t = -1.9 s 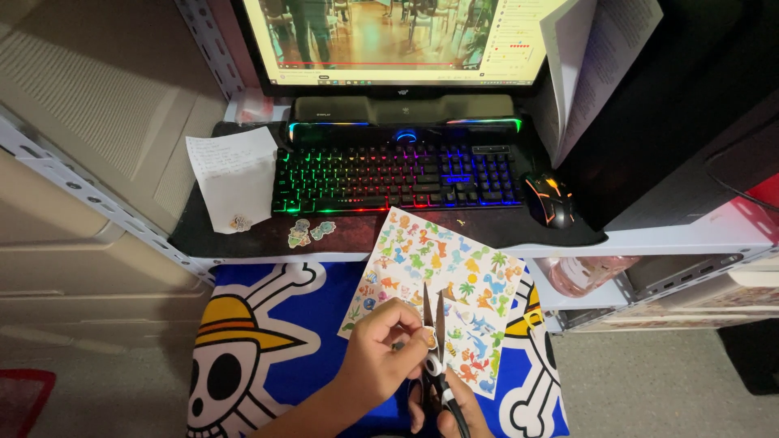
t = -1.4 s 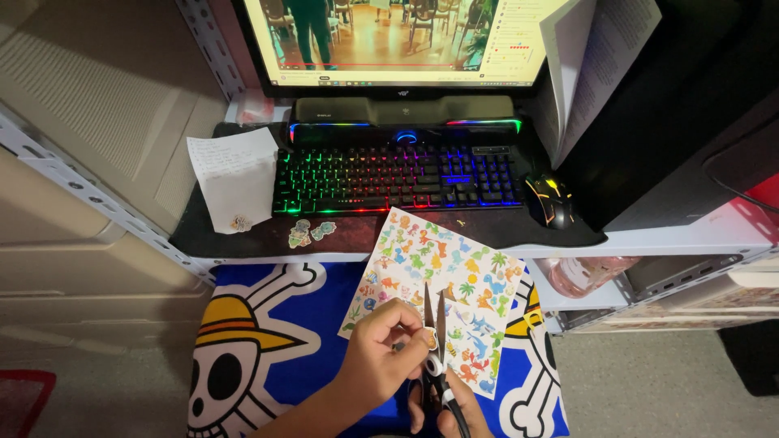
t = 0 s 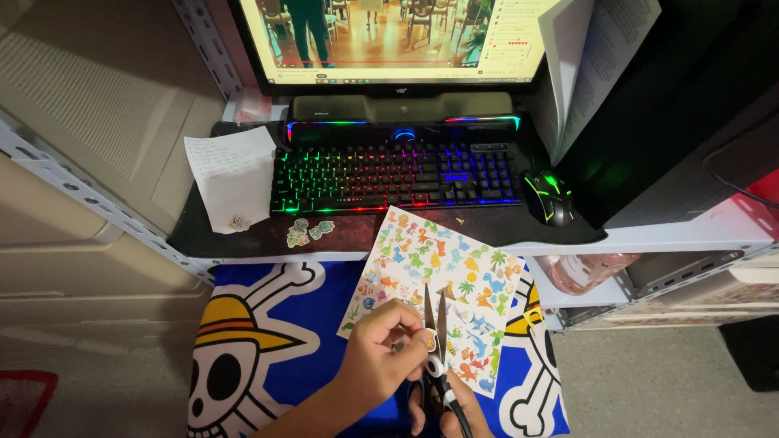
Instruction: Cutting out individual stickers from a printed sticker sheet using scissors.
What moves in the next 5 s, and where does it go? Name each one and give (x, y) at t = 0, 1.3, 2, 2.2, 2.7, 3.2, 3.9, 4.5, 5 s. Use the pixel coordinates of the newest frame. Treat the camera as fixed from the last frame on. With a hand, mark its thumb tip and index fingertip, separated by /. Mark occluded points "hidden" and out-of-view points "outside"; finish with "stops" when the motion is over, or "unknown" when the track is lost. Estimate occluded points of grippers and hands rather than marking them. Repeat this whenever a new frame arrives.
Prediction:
black-handled scissors: (435, 365) (437, 370) (438, 372) (438, 372) (438, 371) (440, 359) (459, 309) (438, 313) (452, 314)
small orange cut-out sticker: (430, 339) (432, 337) (433, 335) (434, 335) (433, 334) (423, 329) (413, 336) (407, 342) (402, 347)
left hand: (429, 332)/(415, 345) (427, 332)/(419, 341) (428, 332)/(421, 337) (428, 330)/(420, 335) (429, 330)/(420, 337) (418, 321)/(429, 320) (407, 350)/(416, 324) (394, 368)/(394, 371) (398, 357)/(402, 353)
right hand: (450, 415)/(404, 375) (455, 420)/(407, 380) (454, 421)/(409, 383) (455, 422)/(409, 382) (452, 418)/(406, 381) (441, 405)/(412, 370) (416, 343)/(434, 309) (399, 356)/(415, 319) (409, 349)/(428, 317)

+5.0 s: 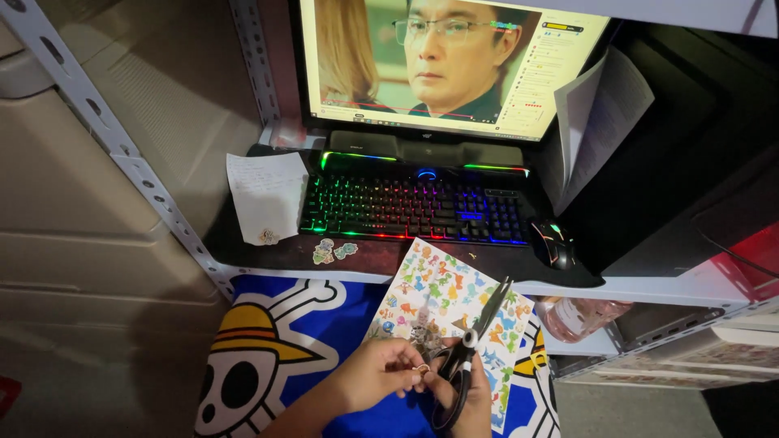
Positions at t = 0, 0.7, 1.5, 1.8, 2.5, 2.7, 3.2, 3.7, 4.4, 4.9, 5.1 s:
black-handled scissors: (469, 342) (486, 345) (483, 349) (471, 354) (463, 350) (467, 351) (480, 361) (520, 381) (501, 358) (452, 375) (434, 378)
small orange cut-out sticker: (421, 369) hidden hidden hidden hidden hidden hidden hidden (355, 293) (394, 315) (415, 328)
left hand: (420, 376)/(424, 372) (416, 373)/(415, 373) (418, 385)/(420, 383) (408, 403)/(409, 400) (404, 422)/(405, 420) (383, 389)/(380, 393) (351, 297)/(348, 290) (358, 305)/(361, 311) (351, 294)/(356, 299) (409, 333)/(411, 318) (411, 332)/(415, 324)
right hand: (426, 372)/(445, 343) (446, 369)/(463, 342) (444, 373)/(459, 346) (434, 380)/(449, 351) (428, 375)/(442, 351) (433, 379)/(445, 351) (445, 396)/(452, 360) (482, 417)/(487, 375) (469, 391)/(477, 363) (445, 426)/(423, 384) (434, 425)/(410, 388)

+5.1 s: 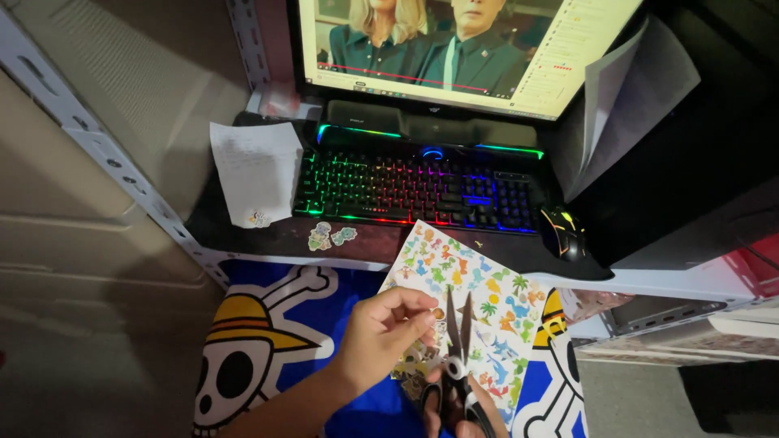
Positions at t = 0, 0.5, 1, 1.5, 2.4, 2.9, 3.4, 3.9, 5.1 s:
black-handled scissors: (455, 367) (445, 365) (448, 360) (434, 376) (463, 332) (478, 312) (497, 300) (433, 368) (432, 368)
small orange cut-out sticker: (437, 314) (442, 326) (446, 326) (418, 353) hidden hidden (440, 338) (425, 311) (425, 327)
left hand: (432, 319)/(436, 309) (441, 330)/(441, 323) (440, 331)/(442, 322) (419, 351)/(428, 349) (414, 340)/(420, 342) (420, 352)/(436, 341) (435, 343)/(427, 351) (419, 310)/(414, 317) (424, 331)/(437, 325)
right hand: (458, 422)/(425, 375) (460, 415)/(414, 372) (474, 412)/(415, 369) (440, 420)/(410, 392) (465, 392)/(433, 344) (435, 363)/(448, 316) (442, 341)/(466, 299) (448, 431)/(408, 370) (454, 422)/(406, 377)

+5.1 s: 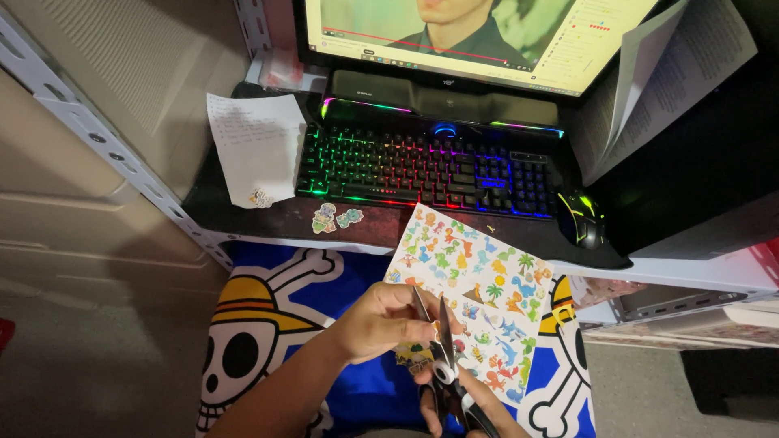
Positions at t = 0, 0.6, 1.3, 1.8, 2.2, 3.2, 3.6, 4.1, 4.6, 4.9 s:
black-handled scissors: (443, 371) (444, 372) (442, 382) (437, 387) stops
small orange cut-out sticker: (436, 328) (438, 331) (430, 341) (424, 348) (420, 351) (421, 354) (419, 354) (418, 353) hidden hidden
left hand: (435, 333)/(448, 326) (438, 337)/(456, 331) (408, 336)/(439, 337) (433, 333)/(423, 344) (431, 335)/(433, 337) (433, 342)/(426, 345) stops
right hand: (467, 430)/(416, 378) (486, 428)/(413, 382) (493, 434)/(412, 393) (475, 432)/(408, 405) (476, 427)/(409, 405) (472, 435)/(412, 406) outside/(412, 405) outside/(411, 407) (493, 432)/(410, 403) (496, 428)/(411, 403)

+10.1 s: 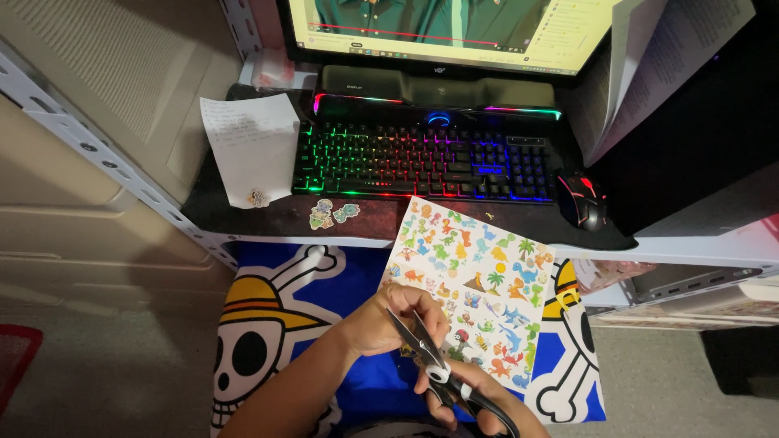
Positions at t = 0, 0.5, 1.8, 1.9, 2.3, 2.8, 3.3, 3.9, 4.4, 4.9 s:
left hand: (437, 330)/(427, 334) (437, 331)/(432, 334) (447, 335)/(442, 339) (447, 334)/(441, 338) (445, 336)/(440, 338) (445, 328)/(442, 335) (443, 323)/(442, 335) (441, 316)/(439, 333) stops
right hand: (491, 417)/(416, 392) (491, 418)/(418, 391) (504, 422)/(421, 392) (508, 423)/(422, 395) (504, 426)/(424, 395) (502, 424)/(421, 391) (503, 423)/(422, 392) (504, 417)/(422, 393) stops

